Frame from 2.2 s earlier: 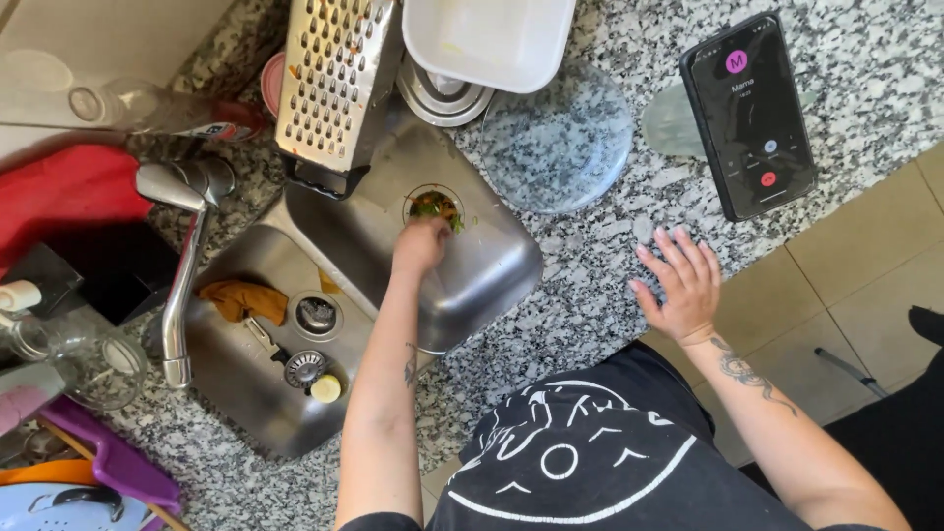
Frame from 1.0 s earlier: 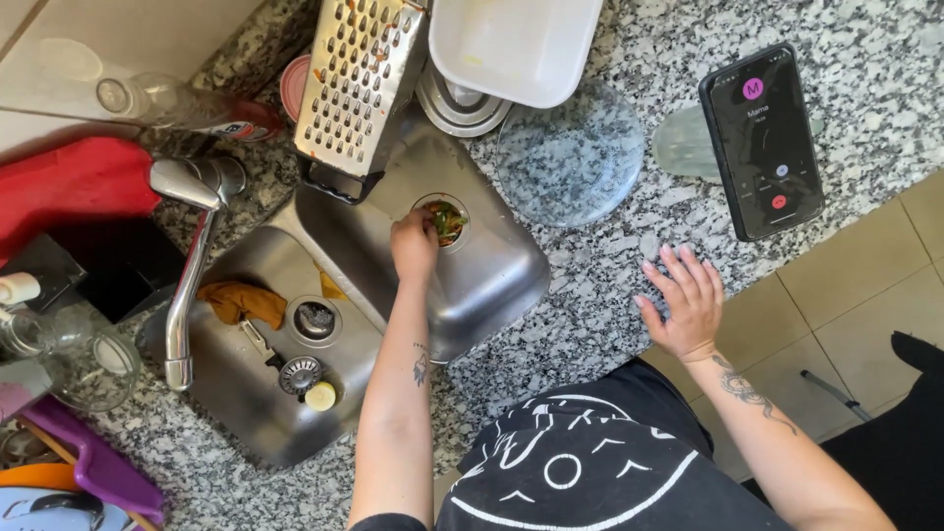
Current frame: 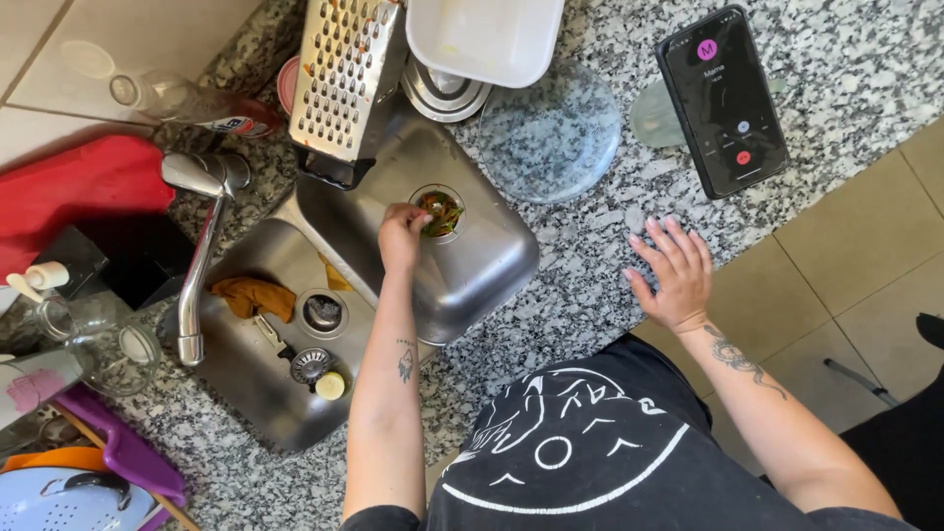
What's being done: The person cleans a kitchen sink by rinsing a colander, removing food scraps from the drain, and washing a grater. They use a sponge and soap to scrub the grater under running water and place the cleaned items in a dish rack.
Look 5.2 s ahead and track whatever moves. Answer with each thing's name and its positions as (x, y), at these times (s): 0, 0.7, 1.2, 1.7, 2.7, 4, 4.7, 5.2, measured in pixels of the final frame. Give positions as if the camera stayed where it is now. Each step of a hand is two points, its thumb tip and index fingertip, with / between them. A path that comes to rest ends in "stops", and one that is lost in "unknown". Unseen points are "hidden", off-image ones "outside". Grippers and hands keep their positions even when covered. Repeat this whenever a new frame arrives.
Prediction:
round metal sink strainer: (437, 212) (437, 212) (437, 212) (437, 212) (437, 210) (490, 257) (530, 266) (528, 262)
green and orange vegetable scraps: (440, 212) (430, 198) (430, 198) (430, 198) (437, 208) (484, 267) (516, 250) (519, 250)
left hand: (430, 215)/(424, 214) (437, 195)/(411, 173) (472, 227)/(454, 191) (487, 241)/(464, 201) (437, 220)/(427, 212) (418, 246)/(413, 228) (462, 225)/(447, 213) (454, 212)/(450, 208)
right hand: (622, 271)/(627, 238) (622, 268)/(628, 236) (620, 266)/(627, 233) (622, 268)/(629, 235) (621, 267)/(628, 234) (503, 258)/(487, 240) (536, 266)/(526, 250) (545, 256)/(525, 241)

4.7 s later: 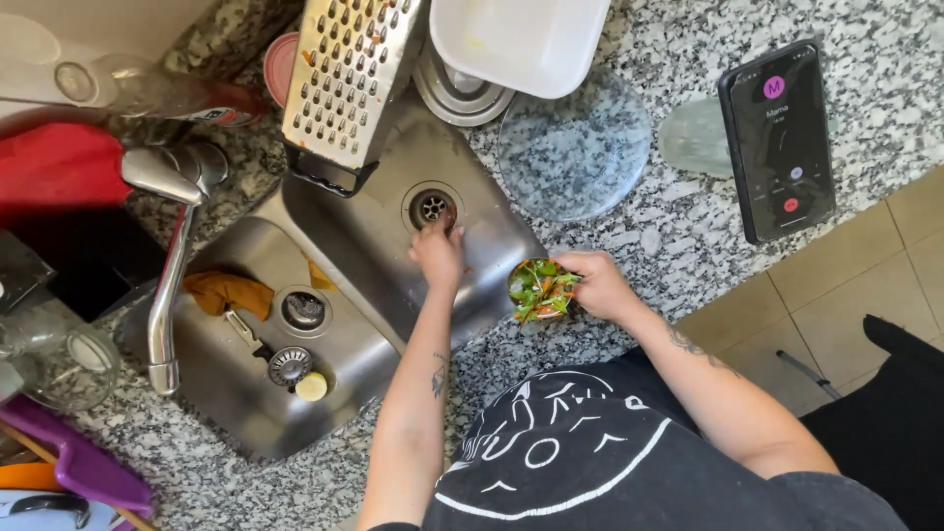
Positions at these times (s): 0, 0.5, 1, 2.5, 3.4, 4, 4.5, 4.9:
round metal sink strainer: (540, 288) (540, 285) (543, 279) (545, 282) (537, 278) (525, 292) (524, 307) (504, 295)
green and orange vegetable scraps: (541, 289) (546, 291) (558, 298) (555, 289) (557, 302) (516, 327) (507, 348) (490, 329)
left hand: (460, 230)/(444, 214) (455, 218)/(451, 215) (546, 299)/(552, 296) (420, 230)/(432, 225) (550, 319)/(549, 322) (339, 347)/(338, 339) (356, 313)/(360, 311) (337, 326)/(332, 324)
right hand: (545, 287)/(536, 271) (556, 278)/(537, 263) (547, 274)/(536, 258) (540, 282)/(538, 263) (537, 280)/(532, 260) (530, 292)/(529, 284) (526, 307)/(524, 295) (513, 295)/(509, 282)

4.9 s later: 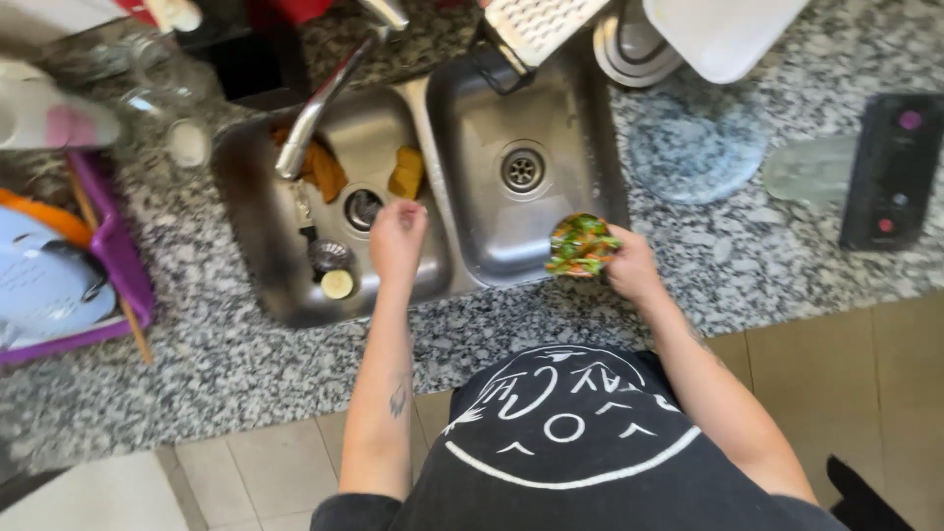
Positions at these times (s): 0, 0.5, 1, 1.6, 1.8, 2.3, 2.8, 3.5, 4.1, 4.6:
round metal sink strainer: (581, 243) (561, 243) (588, 250) (594, 251) (594, 247) (589, 249) (591, 243) (589, 242) (591, 252) (566, 273)
green and orange vegetable scraps: (581, 245) (563, 245) (590, 250) (592, 251) (593, 248) (589, 250) (591, 244) (591, 244) (592, 254) (567, 275)
gray steel wool scrubber: (363, 209) (363, 209) (366, 206) (394, 254) stops
left hand: (420, 212)/(414, 211) (441, 210)/(440, 192) (390, 222)/(380, 218) (350, 223)/(349, 214) (346, 226)/(349, 218) (370, 234)/(367, 232) (504, 224)/(502, 221) (493, 226)/(494, 228) (597, 248)/(603, 250) (531, 257)/(553, 227)
right hand: (581, 253)/(584, 238) (557, 256)/(561, 237) (584, 257)/(585, 242) (587, 256)/(588, 245) (586, 253)/(588, 241) (586, 254)/(587, 241) (582, 251)/(587, 236) (582, 250)/(587, 236) (580, 258)/(584, 243) (559, 282)/(561, 270)

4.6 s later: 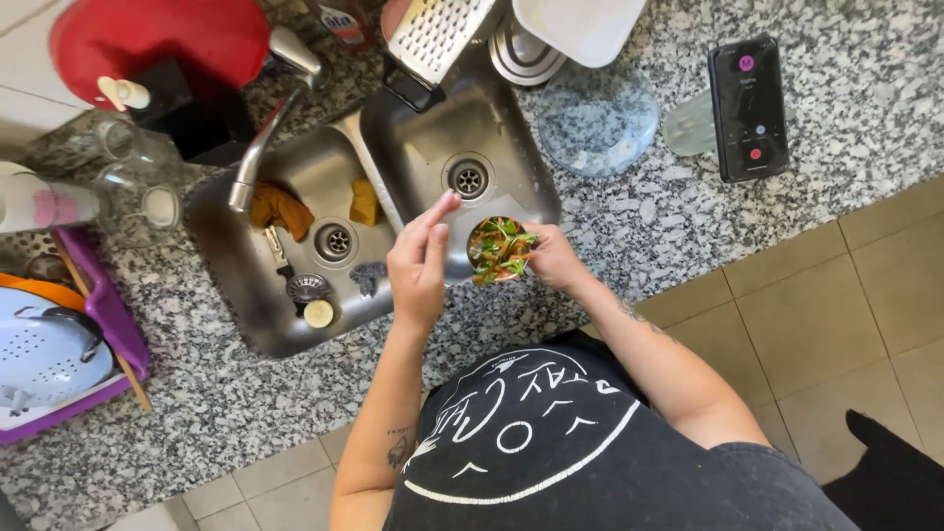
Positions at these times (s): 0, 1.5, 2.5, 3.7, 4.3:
round metal sink strainer: (499, 248) (464, 187) (460, 221) (469, 208) (464, 199)
green and orange vegetable scraps: (500, 249) (414, 233) (449, 257) (454, 246) (460, 242)
left hand: (440, 226)/(452, 197) (391, 204)/(403, 198) (448, 216)/(449, 210) (453, 207)/(455, 201) (465, 214)/(457, 198)
right hand: (494, 256)/(494, 246) (464, 185)/(460, 182) (460, 194)/(461, 214) (477, 183)/(466, 198) (473, 174)/(467, 192)

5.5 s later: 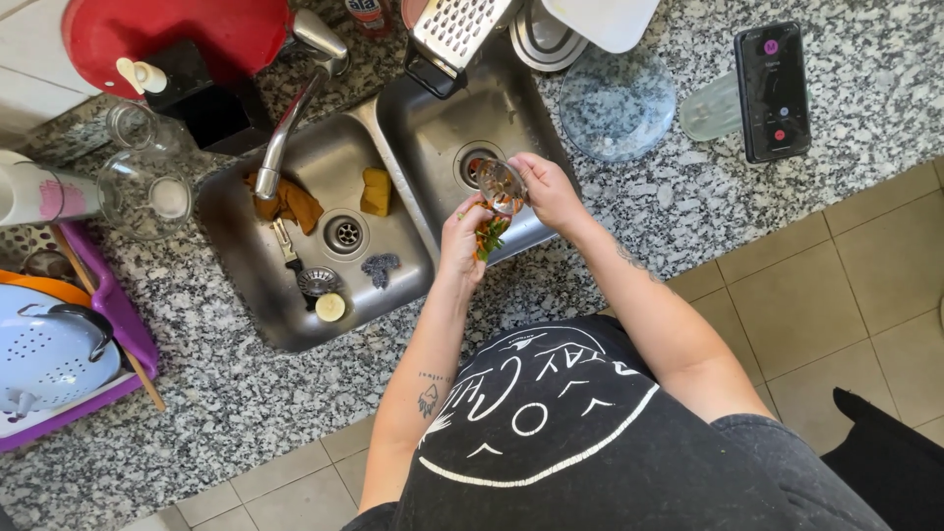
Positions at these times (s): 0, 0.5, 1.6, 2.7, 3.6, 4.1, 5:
green and orange vegetable scraps: (490, 235) (500, 232) (479, 220) (476, 214) (479, 209) (476, 215) (409, 233)
left hand: (491, 214)/(486, 194) (515, 201)/(497, 188) (465, 187)/(471, 180) (463, 178)/(467, 171) (504, 190)/(481, 178) (480, 188)/(476, 177) (408, 203)/(403, 198)
right hand: (512, 157)/(510, 183) (511, 161)/(507, 179) (513, 171)/(504, 165) (510, 176)/(500, 178) (514, 173)/(507, 187) (516, 168)/(510, 186) (491, 175)/(487, 174)

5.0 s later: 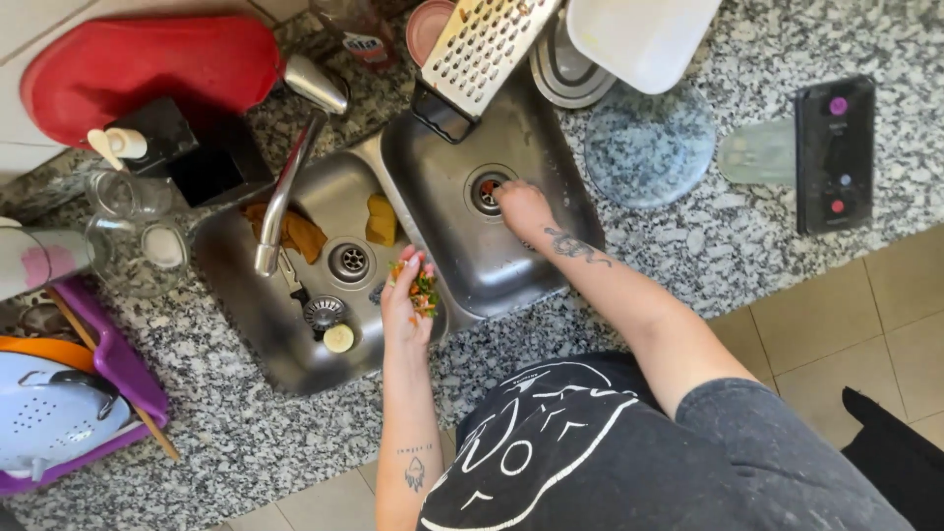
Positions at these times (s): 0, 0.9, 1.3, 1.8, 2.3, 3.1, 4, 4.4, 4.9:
green and orange vegetable scraps: (420, 291) (428, 278) (371, 331) (453, 318) (610, 317) outside outside outside outside
black smartphone: (835, 155) (835, 155) (835, 155) (835, 155) (837, 219) outside outside outside outside
left hand: (419, 260)/(413, 250) (410, 249)/(414, 240) (347, 306)/(355, 300) (448, 288)/(449, 280) (607, 284)/(611, 278) outside outside outside outside
right hand: (505, 203)/(500, 201) (446, 299)/(433, 279) (592, 344)/(590, 328) (939, 261)/(813, 247) (932, 238)/(839, 257) outside outside outside outside

